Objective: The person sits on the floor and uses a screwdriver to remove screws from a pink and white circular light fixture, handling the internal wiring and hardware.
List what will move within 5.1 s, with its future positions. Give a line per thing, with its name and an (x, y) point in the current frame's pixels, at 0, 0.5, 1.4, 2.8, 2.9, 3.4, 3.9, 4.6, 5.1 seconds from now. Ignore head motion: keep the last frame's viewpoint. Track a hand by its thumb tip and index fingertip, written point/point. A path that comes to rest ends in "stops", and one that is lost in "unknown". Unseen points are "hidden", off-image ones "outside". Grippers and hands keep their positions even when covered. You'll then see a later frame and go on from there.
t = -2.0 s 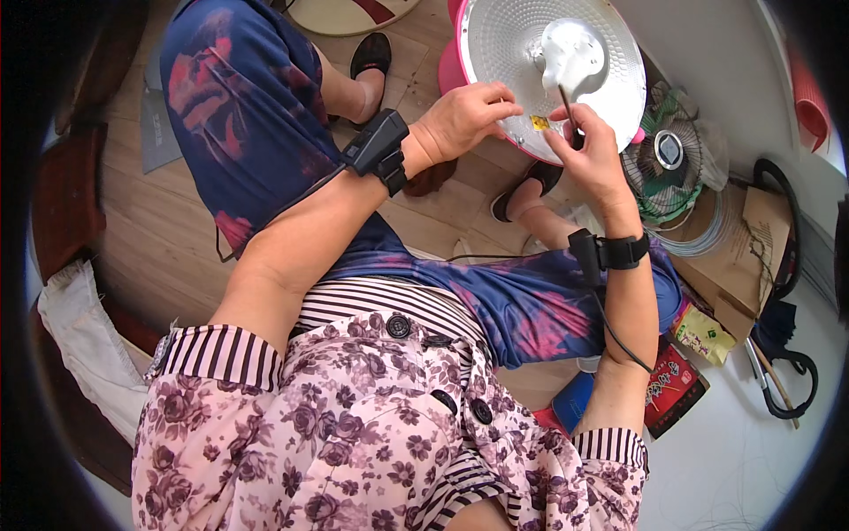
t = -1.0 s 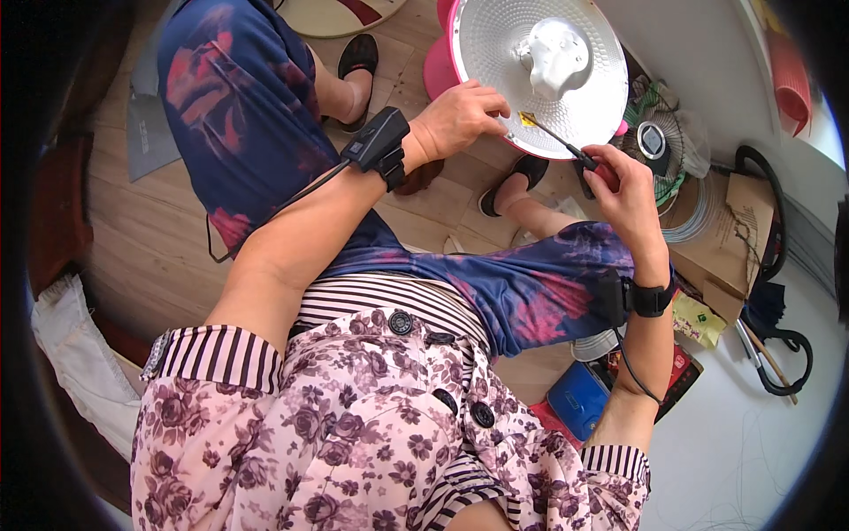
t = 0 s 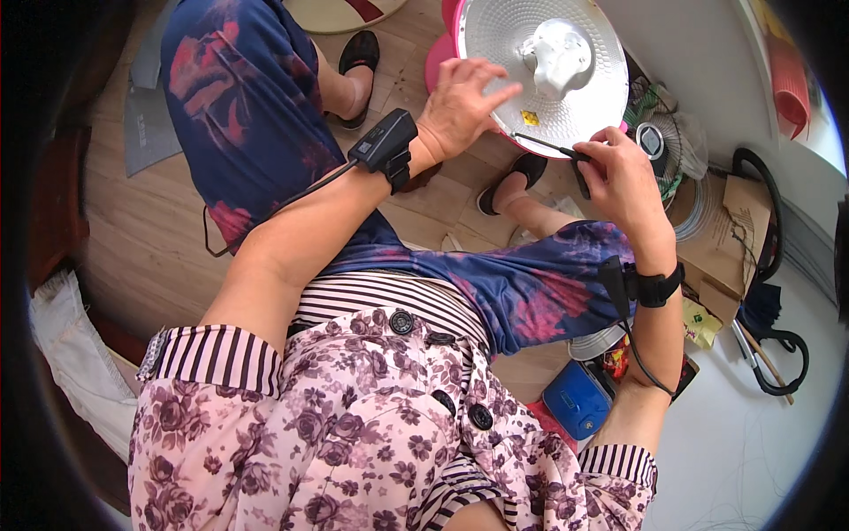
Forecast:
red and black screwdriver: (570, 153) (563, 139) (560, 137) (557, 137) (558, 134) (559, 142) (591, 141) (603, 150) (608, 153)
left hand: (499, 119)/(518, 101) (489, 119)/(451, 80) (498, 124)/(494, 112) stops
right hand: (587, 163)/(582, 146) (578, 143)/(577, 133) (576, 143)/(571, 129) (573, 145)/(582, 124) (576, 141)/(585, 125) (570, 136)/(604, 146) (594, 153)/(603, 164) (593, 138)/(581, 155) (599, 137)/(584, 153)

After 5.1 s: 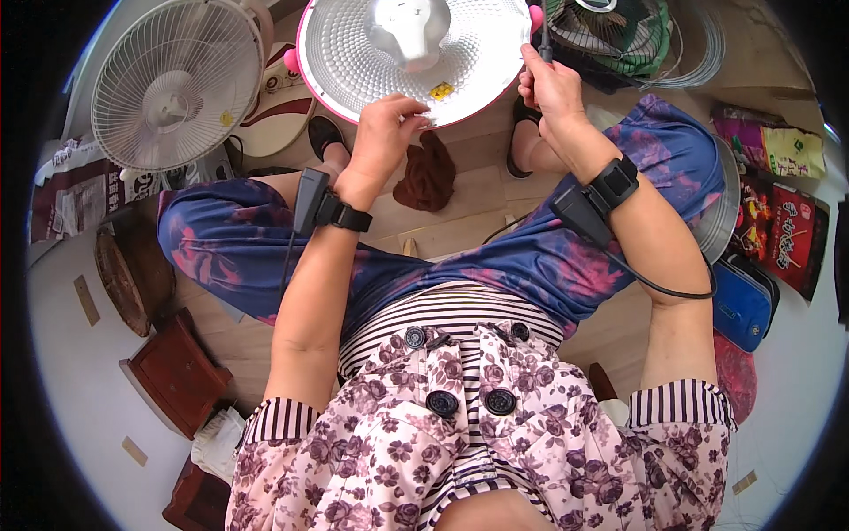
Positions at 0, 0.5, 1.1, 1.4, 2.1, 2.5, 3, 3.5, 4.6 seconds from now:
red and black screwdriver: (545, 48) (579, 43) (596, 57) (601, 59) (609, 64) (597, 65) (583, 66) (594, 72) (618, 55)
left hand: (419, 111)/(421, 104) (340, 114)/(348, 113) (398, 166)/(389, 156) (397, 162)/(389, 157) (385, 148)/(383, 145) (383, 154)/(382, 151) (395, 174)/(392, 173) (394, 162)/(390, 162) (388, 166)/(390, 168)
right hand: (522, 42)/(526, 69) (564, 28)/(558, 53) (597, 15)/(583, 35) (602, 12)/(590, 33) (598, 15)/(592, 34) (587, 13)/(581, 33) (573, 12)/(569, 38) (584, 14)/(582, 38) (596, 26)/(597, 46)

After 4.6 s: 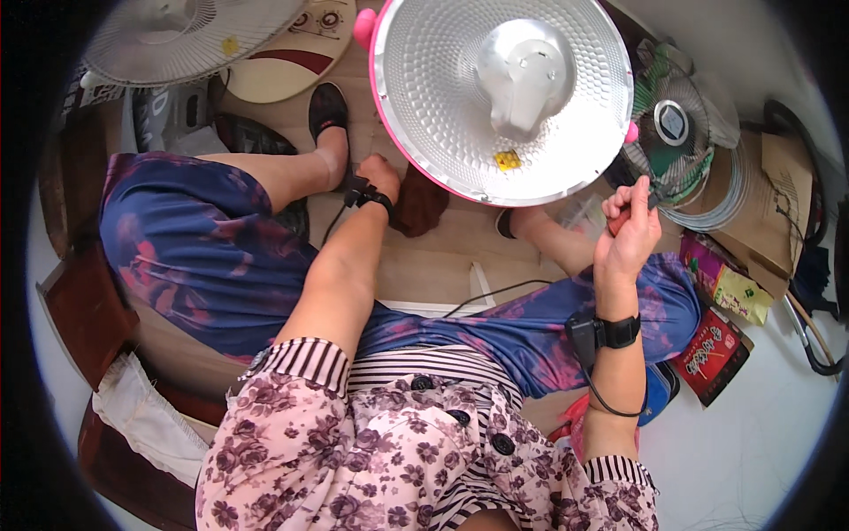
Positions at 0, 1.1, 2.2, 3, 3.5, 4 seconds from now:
red and black screwdriver: (645, 206) (620, 211) (635, 195) (649, 195) (673, 198) (665, 179)
left hand: (383, 158)/(384, 160) (374, 164)/(375, 163) (374, 171)/(377, 172) (375, 172)/(376, 173) (370, 165)/(367, 165) (382, 161)/(383, 164)
right hand: (645, 177)/(635, 189) (639, 172)/(626, 190) (623, 176)/(612, 193) (641, 173)/(630, 191) (669, 175)/(653, 186) (650, 154)/(640, 166)

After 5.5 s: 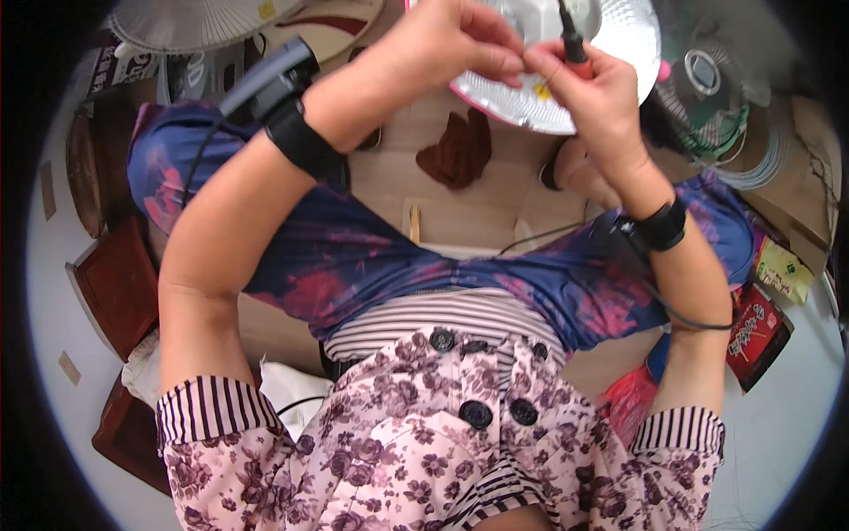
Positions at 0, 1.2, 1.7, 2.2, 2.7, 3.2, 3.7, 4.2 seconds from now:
pink heater with silver reflector dish: (570, 60) (570, 60) (570, 60) (570, 60) (570, 60) (570, 60) (570, 60) (548, 16)
red and black screwdriver: (572, 42) (551, 37) (553, 36) (565, 30) (568, 32) (563, 25) (553, 27) (629, 75)
small metal screw: hidden hidden (509, 62) (512, 46) (512, 42) (520, 38) hidden hidden
left hand: (520, 63)/(525, 60) (511, 45)/(509, 38) (499, 28)/(498, 35) (509, 29)/(505, 14) (505, 25)/(510, 12) (516, 37)/(511, 22) (503, 37)/(502, 29) outside
right hand: (534, 52)/(532, 49) (522, 50)/(519, 50) (526, 45)/(523, 47) (537, 35)/(532, 43) (536, 34)/(530, 40) (533, 31)/(528, 36) (524, 34)/(517, 42) (608, 61)/(602, 77)

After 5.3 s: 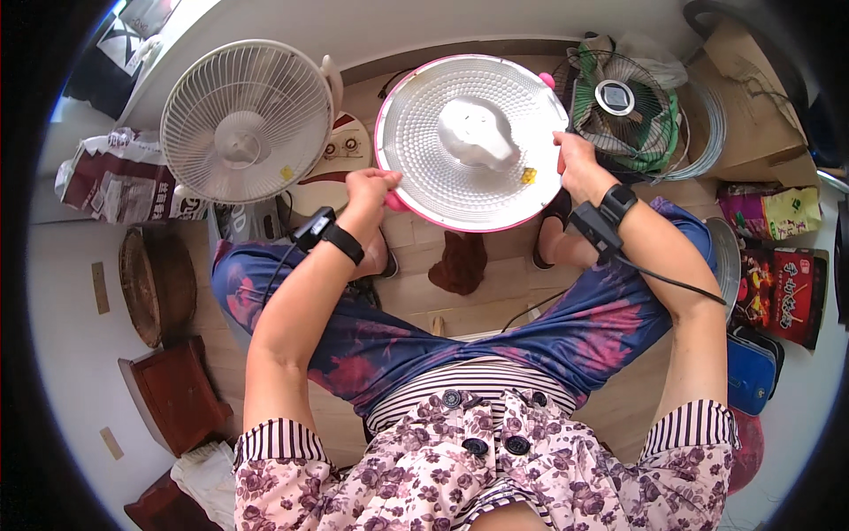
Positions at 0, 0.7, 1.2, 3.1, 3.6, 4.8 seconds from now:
pink heater with silver reflector dish: (471, 143) (447, 152) (445, 152) (492, 147) stops
red and black screwdriver: (564, 149) (551, 103) (542, 190) (497, 200) (494, 191) (491, 200)
small metal screw: hidden hidden hidden (440, 222) (421, 212) (420, 202)
left hand: (398, 170)/(396, 173) (461, 241)/(462, 240) (368, 167)/(366, 168) (429, 221)/(434, 215) (414, 212)/(418, 205) (414, 202)/(418, 196)
right hand: (551, 128)/(548, 135) (537, 77)/(541, 87) (527, 171)/(526, 185) (499, 207)/(502, 202) (499, 196)/(496, 182) (498, 205)/(492, 192)

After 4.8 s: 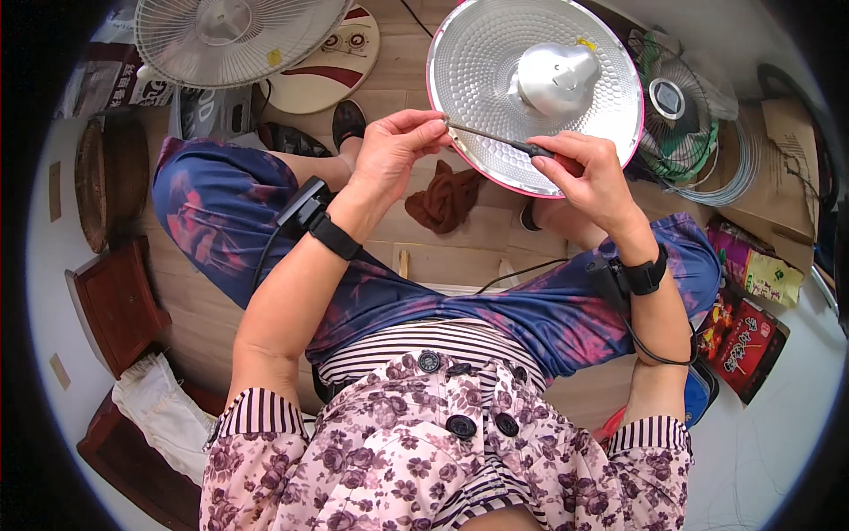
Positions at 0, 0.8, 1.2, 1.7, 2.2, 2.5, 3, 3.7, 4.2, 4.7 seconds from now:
red and black screwdriver: (533, 150) (518, 152) (515, 155) (520, 143) (523, 125) (523, 137) (529, 138) (525, 139) stops
small metal screw: (446, 122) (426, 113) (427, 119) (430, 116) (432, 114) (437, 123) (451, 132) (453, 133) stops
left hand: (439, 120)/(444, 114) (419, 109)/(425, 104) (419, 111)/(421, 108) (416, 106)/(419, 107) (424, 103)/(429, 108) (430, 113)/(437, 120) (445, 127)/(449, 130) (446, 128)/(451, 132) (449, 130)/(451, 138) (450, 135)/(444, 144)
right hand: (540, 159)/(536, 142) (523, 163)/(522, 142) (528, 169)/(520, 141) (536, 162)/(526, 133) (552, 125)/(542, 116) (539, 148)/(537, 125) (546, 145)/(541, 129) (539, 141)/(539, 131) (542, 139)/(543, 147) (538, 140)/(539, 152)

